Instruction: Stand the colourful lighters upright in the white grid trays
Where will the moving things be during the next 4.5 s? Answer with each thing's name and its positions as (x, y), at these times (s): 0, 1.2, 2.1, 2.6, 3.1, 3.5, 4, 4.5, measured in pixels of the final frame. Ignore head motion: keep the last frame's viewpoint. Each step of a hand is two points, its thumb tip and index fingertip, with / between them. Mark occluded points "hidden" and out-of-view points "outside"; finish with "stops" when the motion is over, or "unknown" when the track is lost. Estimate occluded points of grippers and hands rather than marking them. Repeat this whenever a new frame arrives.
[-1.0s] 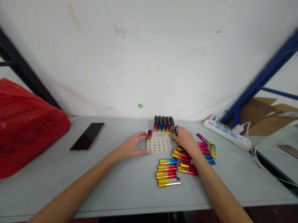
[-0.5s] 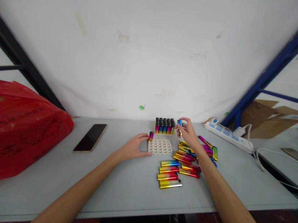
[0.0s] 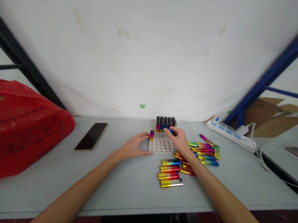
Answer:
blue and gold lighter: (171, 131) (154, 136) (151, 137) stops
green and gold lighter: (192, 144) (192, 144) (188, 142) (187, 127) (177, 132) (168, 135) (167, 136) (158, 141)
right hand: (165, 129)/(170, 137) (153, 138)/(155, 140) (186, 143)/(184, 141) (182, 126)/(180, 126) (175, 124)/(175, 134) (165, 126)/(167, 138) (165, 128)/(166, 141) (155, 137)/(158, 140)

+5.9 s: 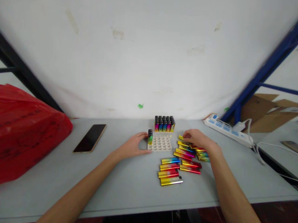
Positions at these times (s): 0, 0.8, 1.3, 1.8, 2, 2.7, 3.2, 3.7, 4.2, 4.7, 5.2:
white grid tray: (160, 143) (160, 143) (160, 143) (160, 143) (160, 143) (155, 147) (160, 143) stops
green and gold lighter: (186, 138) (173, 131) (166, 136) (165, 134) (161, 135) (151, 141) stops
silver and gold lighter: (185, 143) (185, 143) (185, 143) (185, 143) (185, 143) (185, 143) (185, 143) (181, 131) (171, 128) (166, 132) (166, 134)
right hand: (183, 140)/(183, 140) (175, 122)/(171, 130) (165, 127)/(168, 140) (165, 126)/(162, 139) (160, 131)/(158, 136) (149, 142)/(154, 143) (176, 138)/(176, 140) (178, 134)/(176, 131) (171, 130)/(172, 124) (163, 129)/(166, 135) (163, 132)/(166, 139)

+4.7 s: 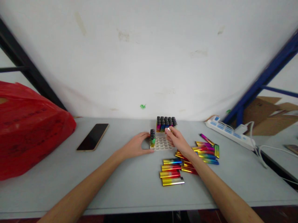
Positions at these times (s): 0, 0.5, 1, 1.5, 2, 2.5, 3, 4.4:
silver and gold lighter: (169, 132) (168, 135) (164, 139) (156, 142) (152, 142) stops
left hand: (154, 152)/(153, 137) (155, 150)/(153, 136) (155, 151)/(153, 136) (154, 152)/(153, 137) (154, 151)/(153, 137) (154, 150)/(153, 137) (151, 147)/(150, 135) (151, 151)/(150, 133)
right hand: (165, 129)/(168, 135) (165, 133)/(168, 140) (161, 136)/(165, 141) (154, 145)/(157, 146) (182, 134)/(182, 137) (201, 141)/(199, 135) (189, 142)/(187, 133) (203, 141)/(206, 137)

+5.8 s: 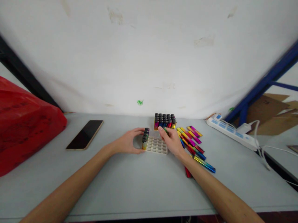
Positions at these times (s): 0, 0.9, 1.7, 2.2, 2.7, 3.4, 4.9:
green and gold lighter: (166, 131) (158, 135) (153, 134) stops
magenta and gold lighter: (196, 131) (196, 131) (196, 131) (195, 127) (173, 125) (168, 133) (165, 132)
right hand: (159, 128)/(164, 139) (156, 131)/(158, 136) (170, 125)/(171, 127) (194, 127)/(194, 126) (168, 123)/(169, 131) (162, 131)/(168, 139) (161, 131)/(161, 136)

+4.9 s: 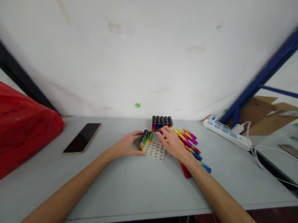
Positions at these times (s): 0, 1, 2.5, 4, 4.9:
magenta and gold lighter: (162, 134) (150, 139) (150, 139) hidden hidden
magenta and gold lighter: (189, 138) hidden (164, 135) (150, 140) (149, 141)
right hand: (158, 133)/(159, 138) (168, 127)/(170, 132) (156, 134)/(161, 141) (145, 144)/(153, 144) (178, 133)/(175, 128)

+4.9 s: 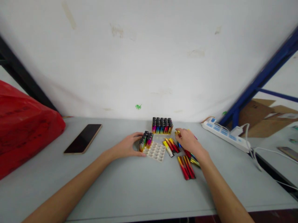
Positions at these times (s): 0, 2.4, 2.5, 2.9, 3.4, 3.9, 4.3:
blue and gold lighter: (179, 133) hidden hidden (155, 142) (148, 145) stops

